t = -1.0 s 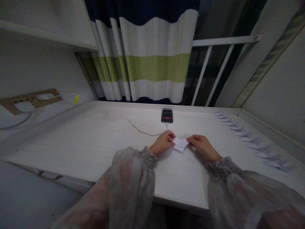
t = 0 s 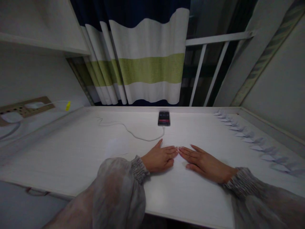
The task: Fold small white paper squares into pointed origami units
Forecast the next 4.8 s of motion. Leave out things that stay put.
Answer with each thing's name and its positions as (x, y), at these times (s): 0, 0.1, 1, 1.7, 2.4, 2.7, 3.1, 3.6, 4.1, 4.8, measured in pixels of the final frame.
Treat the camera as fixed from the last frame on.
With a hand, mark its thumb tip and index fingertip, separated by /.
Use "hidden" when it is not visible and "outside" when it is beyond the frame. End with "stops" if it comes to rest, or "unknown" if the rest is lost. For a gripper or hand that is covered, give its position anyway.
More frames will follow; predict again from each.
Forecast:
white folded origami paper: (178, 152) (178, 153) (180, 154) (171, 146) (174, 148) (173, 146) (176, 153) (176, 154) (178, 153) (176, 154)
left hand: (173, 162)/(182, 155) (171, 161)/(180, 155) (166, 159)/(175, 156) (173, 155)/(170, 144) (172, 149)/(170, 143) (168, 144)/(171, 141) (171, 158)/(174, 157) (172, 154)/(175, 149) (173, 155)/(180, 156) (172, 158)/(176, 157)
right hand: (187, 167)/(177, 155) (189, 166)/(178, 155) (199, 164)/(188, 155) (176, 153)/(176, 148) (176, 149)/(179, 147) (180, 144)/(176, 145) (180, 153)/(179, 156) (182, 163)/(178, 158) (182, 162)/(181, 162) (182, 161)/(179, 163)

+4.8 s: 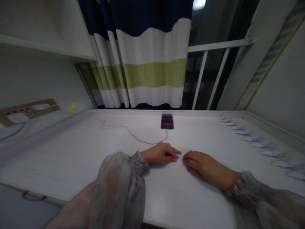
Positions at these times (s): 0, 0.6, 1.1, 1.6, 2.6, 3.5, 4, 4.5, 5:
left hand: (176, 162)/(181, 161) (174, 161)/(180, 163) (176, 161)/(179, 164) (175, 161)/(178, 164) (177, 163)/(176, 169) (179, 163)/(178, 161) stops
right hand: (187, 165)/(183, 168) (185, 160)/(184, 164) (184, 158)/(186, 162) (184, 157)/(185, 161) (183, 157)/(183, 159) stops

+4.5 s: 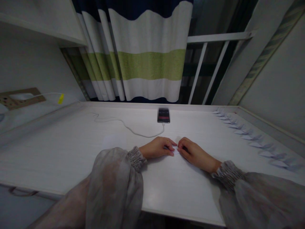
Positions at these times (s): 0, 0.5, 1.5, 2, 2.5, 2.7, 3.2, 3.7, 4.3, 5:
left hand: (174, 156)/(174, 154) (174, 156)/(173, 153) (173, 156)/(176, 146) (172, 157)/(176, 146) (180, 152)/(177, 144) (184, 155)/(179, 142) (175, 157)/(178, 141) (171, 158)/(177, 142) (171, 158)/(176, 144) (173, 155)/(177, 155)

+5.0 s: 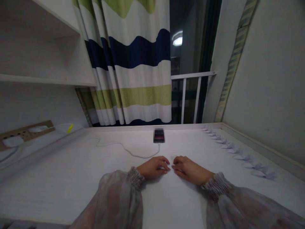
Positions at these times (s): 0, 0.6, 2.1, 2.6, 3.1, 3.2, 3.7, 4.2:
white folded origami paper: (171, 165) (170, 166) (168, 173) (167, 173) (167, 173) (167, 173) (166, 172) (167, 171)
left hand: (167, 173)/(171, 173) (167, 170)/(168, 166) (167, 169)/(167, 170) (166, 172)/(167, 169) (167, 172)/(167, 170) stops
right hand: (176, 171)/(173, 173) (174, 176)/(176, 178) (171, 184)/(169, 176) (171, 177)/(170, 179) (172, 177)/(169, 179) (171, 176)/(169, 179) (167, 172)/(169, 176) (168, 171)/(170, 173)

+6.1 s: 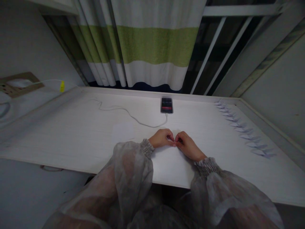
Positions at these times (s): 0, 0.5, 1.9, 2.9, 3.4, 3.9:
white folded origami paper: (174, 139) (174, 139) (176, 139) (176, 142) (176, 130) (174, 128)
left hand: (176, 145)/(173, 142) (175, 147)/(173, 142) (175, 147)/(174, 143) (177, 147)/(176, 140) (179, 133)/(177, 128) (175, 125)/(172, 125)
right hand: (175, 143)/(176, 142) (175, 143)/(175, 143) (178, 141)/(180, 141) (179, 143)/(180, 140) (179, 127)/(178, 124) (173, 131)/(178, 123)

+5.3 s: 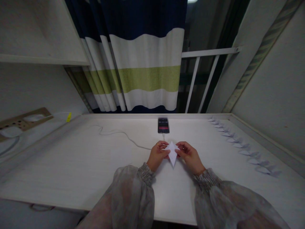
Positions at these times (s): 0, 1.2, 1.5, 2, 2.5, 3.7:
right hand: (175, 150)/(176, 146) (173, 155)/(172, 151) (173, 154)/(171, 153) (175, 152)/(170, 150) (176, 152)/(174, 152) (175, 151)/(172, 150)

